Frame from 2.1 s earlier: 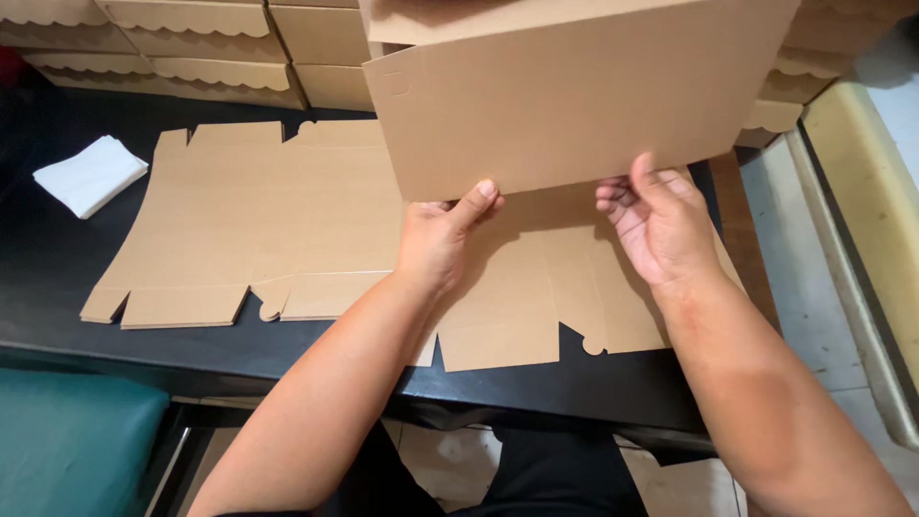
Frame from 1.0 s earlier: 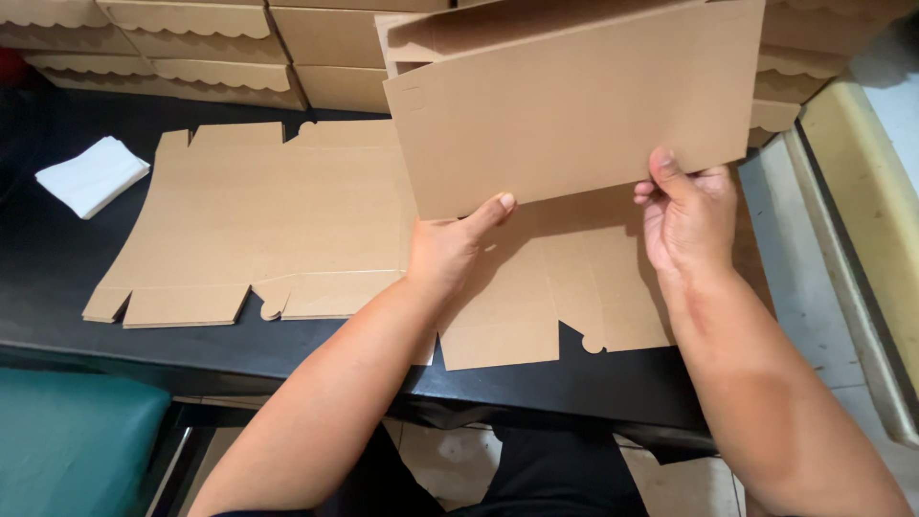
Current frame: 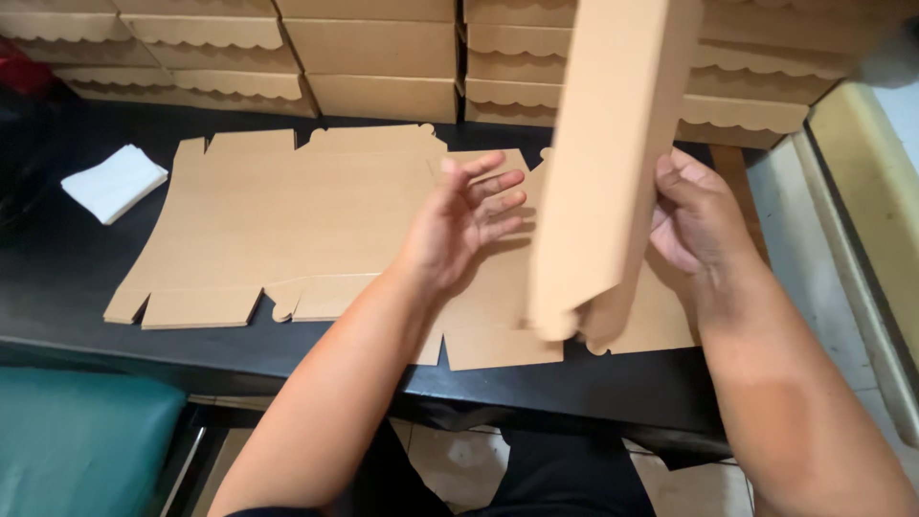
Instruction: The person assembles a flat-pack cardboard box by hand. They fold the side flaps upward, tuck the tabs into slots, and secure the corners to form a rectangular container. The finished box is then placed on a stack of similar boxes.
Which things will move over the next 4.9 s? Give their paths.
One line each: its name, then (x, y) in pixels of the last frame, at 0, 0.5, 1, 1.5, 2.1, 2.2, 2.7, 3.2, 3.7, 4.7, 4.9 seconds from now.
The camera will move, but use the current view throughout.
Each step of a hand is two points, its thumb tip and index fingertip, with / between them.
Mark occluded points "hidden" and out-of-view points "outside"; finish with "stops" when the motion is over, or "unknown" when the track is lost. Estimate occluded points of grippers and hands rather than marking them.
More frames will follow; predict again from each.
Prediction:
brown cardboard box blank: (610, 165) (557, 178) (571, 197) (600, 207) (572, 275) (575, 273) (593, 255) (595, 244) (589, 246) (591, 258) (585, 261)
left hand: (453, 161)/(499, 157) (493, 202)/(473, 125) (516, 242)/(509, 145) (522, 225)/(470, 131) (446, 190)/(402, 153) (420, 185)/(402, 154) (457, 182)/(462, 146) (462, 159)/(465, 126) (461, 150)/(470, 129) (450, 143)/(470, 130) (451, 156)/(461, 140)
right hand: (663, 159)/(627, 148) (601, 188)/(646, 132) (521, 264)/(595, 146) (686, 216)/(713, 102) (682, 221)/(676, 200) (685, 228)/(671, 200) (663, 226)/(651, 202) (565, 232)/(554, 200) (489, 168)/(479, 130) (521, 173)/(529, 128) (502, 181)/(517, 130)

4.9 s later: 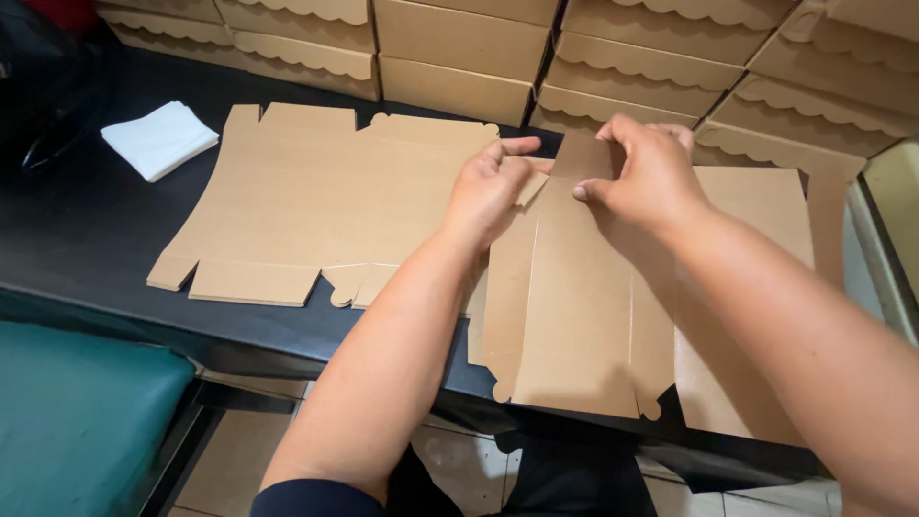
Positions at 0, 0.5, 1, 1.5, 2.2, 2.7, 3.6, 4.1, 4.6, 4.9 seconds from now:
brown cardboard box blank: (653, 287) (649, 291) (663, 301) (655, 300) (643, 301) (627, 317) (622, 312) (612, 313) stops
left hand: (524, 162)/(535, 146) (542, 168)/(545, 165) (563, 194)/(558, 172) (553, 192)/(548, 171) (542, 191)/(537, 168) (536, 208)/(532, 182) (534, 197)/(532, 173) (522, 200)/(518, 180) stops
right hand: (576, 194)/(601, 144) (587, 222)/(576, 206) (579, 196)/(587, 199) (625, 212)/(627, 202) (656, 214)/(673, 179) (640, 250)/(616, 230) (679, 268)/(678, 186) (672, 266)/(676, 209) (677, 269)/(651, 232) (670, 268)/(639, 229)

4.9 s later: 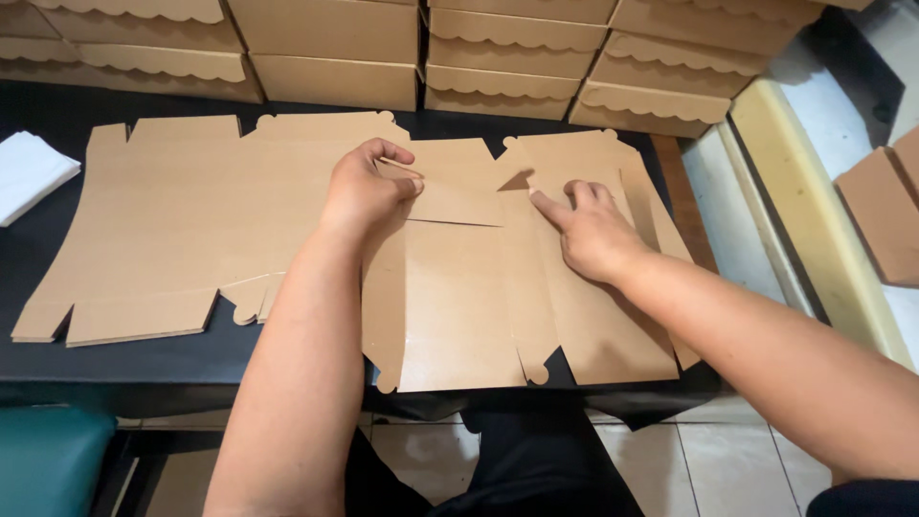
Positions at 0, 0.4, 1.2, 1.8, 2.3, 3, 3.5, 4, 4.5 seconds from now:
brown cardboard box blank: (526, 280) (529, 284) (524, 282) (524, 282) (529, 286) (499, 253) stops
left hand: (417, 185)/(410, 164) (418, 187)/(410, 166) (417, 185)/(409, 163) (416, 182)/(406, 163) (418, 196)/(404, 166) (381, 172)/(360, 141) stops
right hand: (574, 228)/(540, 196) (575, 229)/(574, 191) (635, 202)/(635, 145) (634, 206)/(637, 190) (623, 222)/(627, 192) (679, 332)/(656, 302) (658, 289)/(664, 277) (653, 291)/(652, 283) (594, 355)/(597, 297)

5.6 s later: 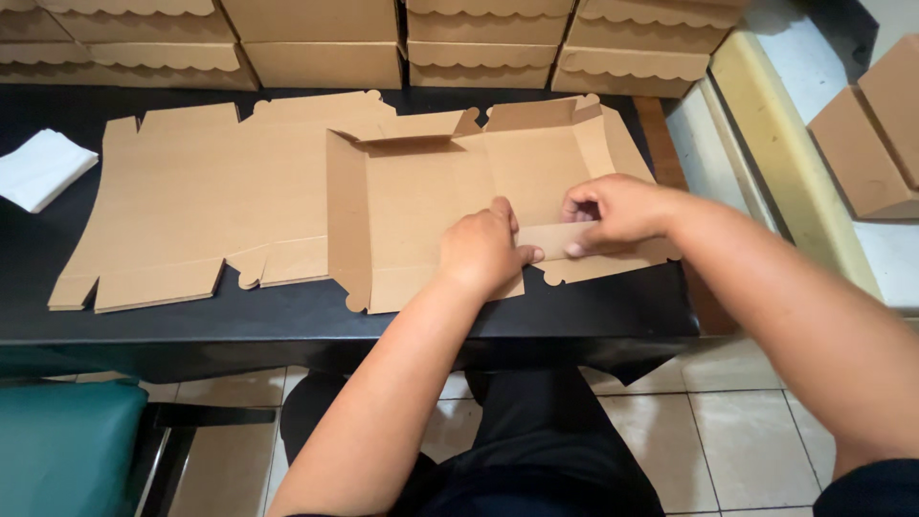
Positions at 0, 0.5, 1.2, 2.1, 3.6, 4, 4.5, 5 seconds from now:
brown cardboard box blank: (495, 194) (498, 194) (498, 195) (486, 208) (476, 202) (475, 202) (473, 209) (465, 216)
left hand: (540, 256)/(506, 231) (553, 255)/(499, 219) (548, 260)/(507, 226) (483, 314)/(476, 250) (480, 312)/(480, 264) (478, 316)/(472, 271) (400, 335)/(382, 270) (403, 307)/(384, 281)
right hand: (570, 255)/(572, 231) (599, 260)/(583, 218) (573, 261)/(585, 219) (516, 299)/(513, 248) (492, 251)/(491, 231) (501, 274)/(497, 233) (498, 263)/(488, 259) (436, 319)/(439, 275)

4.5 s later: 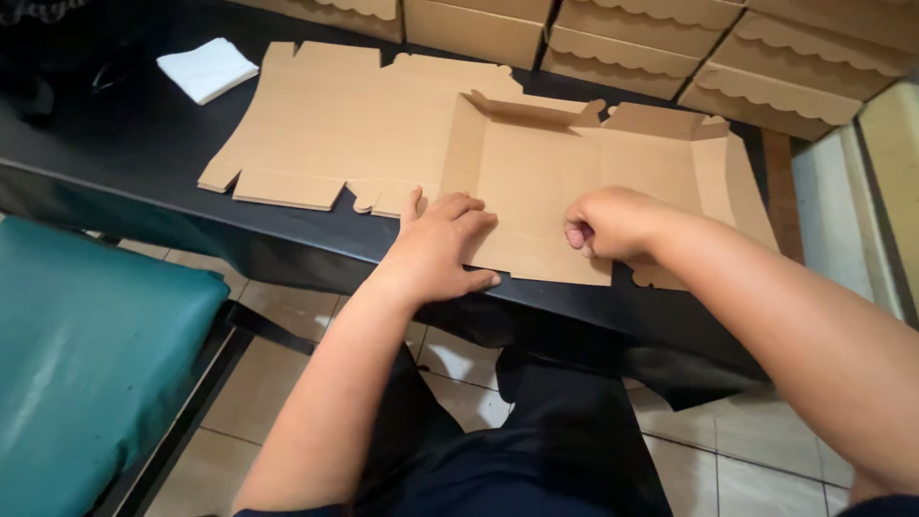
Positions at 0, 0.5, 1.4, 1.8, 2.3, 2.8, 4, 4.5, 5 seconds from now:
brown cardboard box blank: (589, 190) (586, 191) (589, 185) (589, 183) (586, 183) (587, 183) (584, 180) (580, 173) (588, 170)
left hand: (492, 285)/(491, 222) (502, 260)/(489, 233) (497, 229)/(479, 176) (494, 231)/(477, 179) (491, 233)/(476, 176) (432, 241)/(467, 207) (471, 218)/(436, 171) (441, 203)/(426, 175) (452, 188)/(434, 174)
right hand: (590, 249)/(582, 244) (528, 280)/(540, 241) (537, 220)/(554, 210) (502, 234)/(520, 219) (549, 244)/(554, 223) (558, 247)/(558, 225) (548, 244)/(548, 218) (719, 160)/(726, 150) (722, 205)/(740, 178)

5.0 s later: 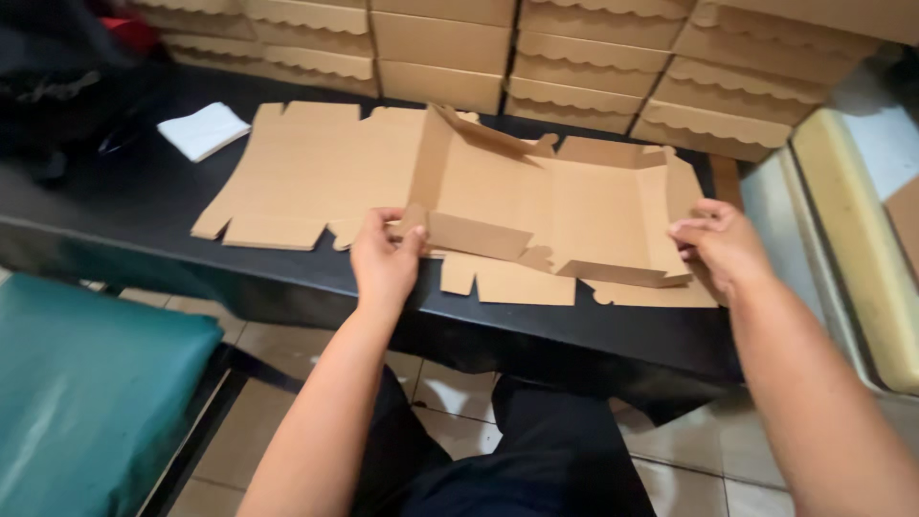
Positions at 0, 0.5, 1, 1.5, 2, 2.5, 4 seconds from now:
brown cardboard box blank: (546, 205) (546, 202) (550, 201) (549, 193) (546, 199) (539, 192) (528, 145)
left hand: (420, 228)/(404, 216) (424, 207)/(427, 211) (440, 206)/(449, 205) (480, 214)/(466, 184) (607, 259)/(614, 254) (619, 257)/(628, 228) (615, 149)/(613, 147)
right hand: (675, 231)/(690, 206) (672, 213)/(669, 195) (662, 212)/(662, 192) (662, 260)/(666, 230) (683, 250)/(684, 251) (647, 250)/(645, 223) (628, 168)/(637, 152)

